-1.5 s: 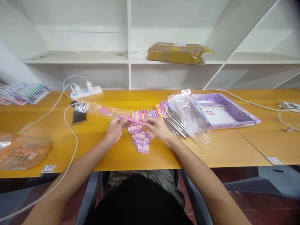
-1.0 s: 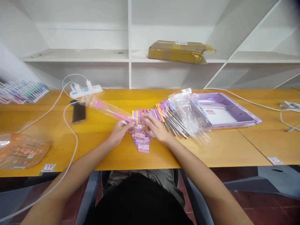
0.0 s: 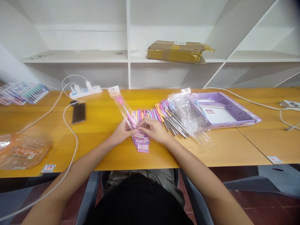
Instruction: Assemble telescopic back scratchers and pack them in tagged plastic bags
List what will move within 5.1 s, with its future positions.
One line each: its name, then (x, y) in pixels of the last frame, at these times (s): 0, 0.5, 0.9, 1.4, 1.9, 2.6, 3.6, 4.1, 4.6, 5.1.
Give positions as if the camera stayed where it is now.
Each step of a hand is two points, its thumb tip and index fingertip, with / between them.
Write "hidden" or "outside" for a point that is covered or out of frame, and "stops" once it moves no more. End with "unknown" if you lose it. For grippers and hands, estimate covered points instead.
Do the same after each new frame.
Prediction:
pink telescopic back scratcher: (127, 112) (128, 114) (130, 115) (137, 151) (134, 160) (133, 164) (133, 171) stops
clear plastic bag: (123, 109) (126, 110) (130, 113) (137, 151) (134, 162) (133, 165) (133, 168) (133, 168) (133, 169) (134, 167)
pink and purple paper tag: hidden hidden hidden hidden hidden (145, 124) (139, 124) (136, 133) stops
left hand: (139, 130)/(136, 121) (139, 131)/(138, 122) (138, 131)/(139, 124) (135, 124)/(134, 122) (136, 127)/(135, 126) (132, 123)/(132, 118) (136, 126)/(137, 126) (136, 128)/(138, 125) stops
right hand: (138, 128)/(139, 129) (137, 127)/(144, 130) (141, 123)/(142, 127) (136, 138)/(137, 137) (141, 126)/(144, 128) (143, 120)/(148, 122) (141, 126)/(143, 122) (141, 130)/(137, 130) (142, 133)/(137, 134) (140, 127)/(142, 127)

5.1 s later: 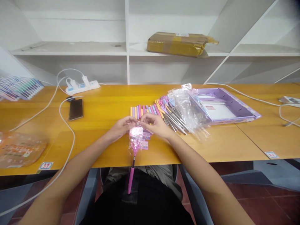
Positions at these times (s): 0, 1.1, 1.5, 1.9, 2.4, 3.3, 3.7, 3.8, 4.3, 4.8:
pink telescopic back scratcher: (133, 167) (142, 167) (141, 167) (141, 167) (140, 166) (143, 145) (154, 106) (200, 81) (201, 106) hidden
clear plastic bag: (133, 164) (142, 164) (142, 163) (142, 163) (142, 163) (140, 139) (151, 101) (203, 69) (199, 103) hidden
pink and purple paper tag: (136, 132) (137, 131) (136, 131) (138, 128) (138, 130) (126, 113) (138, 80) (213, 29) (193, 91) (192, 91)
left hand: (137, 125)/(137, 122) (142, 137)/(141, 131) (141, 137)/(141, 132) (141, 134)/(142, 132) (141, 134)/(144, 132) (133, 122)/(130, 114) (119, 108)/(122, 108) (121, 111)/(124, 110) (131, 118)/(132, 118) (133, 124)/(133, 124)
right hand: (139, 123)/(141, 124) (139, 128)/(139, 127) (140, 131)/(140, 130) (139, 129)/(138, 123) (142, 135)/(136, 128) (141, 136)/(137, 133) (155, 110)/(155, 105) (195, 87)/(196, 80) (202, 107)/(200, 108) (210, 103)/(204, 101)

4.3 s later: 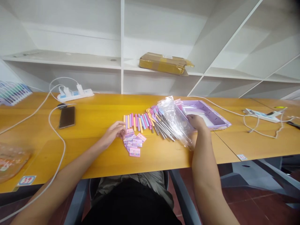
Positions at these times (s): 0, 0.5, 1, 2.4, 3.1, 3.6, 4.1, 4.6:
yellow handle grip: (124, 119) (124, 119) (124, 119) (115, 122) (128, 126) stops
telescopic metal rod with yellow claw: hidden hidden hidden (172, 124) (153, 118) (154, 119) (153, 119) (152, 119)
left hand: (125, 126)/(126, 126) (126, 132)/(127, 132) (124, 128)/(126, 126) (116, 126)/(115, 130) (125, 129)/(128, 128) (124, 129)/(126, 130) (124, 129)/(128, 127) (123, 130)/(128, 126)
right hand: (187, 117)/(186, 117) (193, 113)/(188, 112) (180, 115)/(177, 114) (170, 116)/(173, 118) (159, 107)/(157, 112) (163, 107)/(159, 114) (163, 108)/(157, 117) (160, 109)/(155, 117)

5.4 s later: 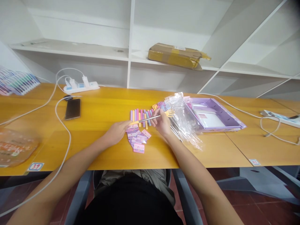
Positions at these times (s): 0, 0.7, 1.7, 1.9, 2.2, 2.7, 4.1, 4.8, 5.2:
yellow handle grip: (133, 123) (134, 124) (134, 125) (134, 125) (135, 125) (135, 126) hidden (91, 144) (93, 147)
telescopic metal rod with yellow claw: (156, 117) (155, 118) (154, 120) (153, 120) (152, 121) (151, 122) (145, 138) (156, 147) (159, 148)
left hand: (129, 125)/(134, 122) (130, 126)/(135, 122) (130, 127)/(135, 124) (130, 127)/(135, 124) (131, 128)/(136, 125) (132, 128)/(136, 125) (130, 138)/(132, 140) unknown
right hand: (161, 108)/(155, 116) (158, 110)/(152, 118) (155, 112)/(150, 120) (153, 113)/(147, 120) (152, 114)/(144, 121) (151, 115)/(144, 122) (155, 137)/(147, 135) (224, 153)/(215, 144) (223, 153)/(220, 148)

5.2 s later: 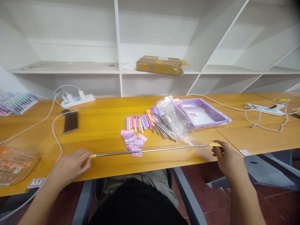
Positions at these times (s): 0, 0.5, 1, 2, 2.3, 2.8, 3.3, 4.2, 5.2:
yellow handle grip: (92, 156) (127, 154) (126, 156) (85, 151) (86, 148) (89, 148) (98, 152) (123, 153) (78, 161)
telescopic metal rod with yellow claw: (156, 150) (141, 153) (140, 155) (151, 147) (151, 144) (153, 143) (157, 144) (136, 153) (162, 157)
left hand: (88, 158)/(90, 158) (120, 156)/(127, 152) (122, 158)/(122, 161) (82, 152)/(82, 154) (90, 148)/(87, 150) (87, 150)/(90, 148) (96, 153)/(101, 150) (121, 155)/(121, 158) (75, 156)/(76, 161)
right hand: (214, 148)/(212, 143) (160, 153)/(155, 148) (147, 155)/(145, 154) (216, 145)/(212, 141) (212, 142)/(209, 139) (217, 140)/(213, 137) (217, 134)/(215, 135) (145, 151)/(146, 157) (250, 154)/(240, 155)

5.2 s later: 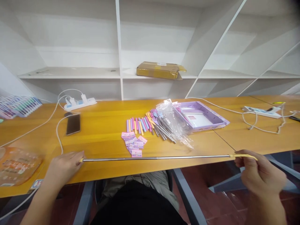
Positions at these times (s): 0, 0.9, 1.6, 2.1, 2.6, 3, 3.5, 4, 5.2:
yellow handle grip: (81, 161) (119, 157) (129, 131) (123, 129) (125, 131) (126, 129) (127, 132) (140, 124) (147, 132)
telescopic metal rod with yellow claw: (162, 158) (143, 151) (142, 124) (132, 118) (134, 120) (131, 117) (131, 119) (155, 111) (132, 129)
clear plastic bag: hidden hidden (172, 120) (172, 120) (174, 119) (165, 111) (128, 124) (112, 114) (100, 117)
left hand: (77, 157)/(78, 162) (113, 157)/(114, 160) (129, 134)/(127, 138) (125, 129)/(125, 134) (127, 131)/(126, 136) (127, 131)/(130, 131) (135, 137)/(135, 138) (128, 129)/(128, 131) (109, 117)/(109, 120)
right hand: (246, 155)/(237, 156) (157, 152)/(161, 145) (168, 122)/(170, 123) (175, 120)/(177, 118) (181, 111)/(182, 107) (168, 104)/(168, 105) (134, 122)/(134, 125) (148, 115)/(143, 115) (137, 130)/(138, 137)

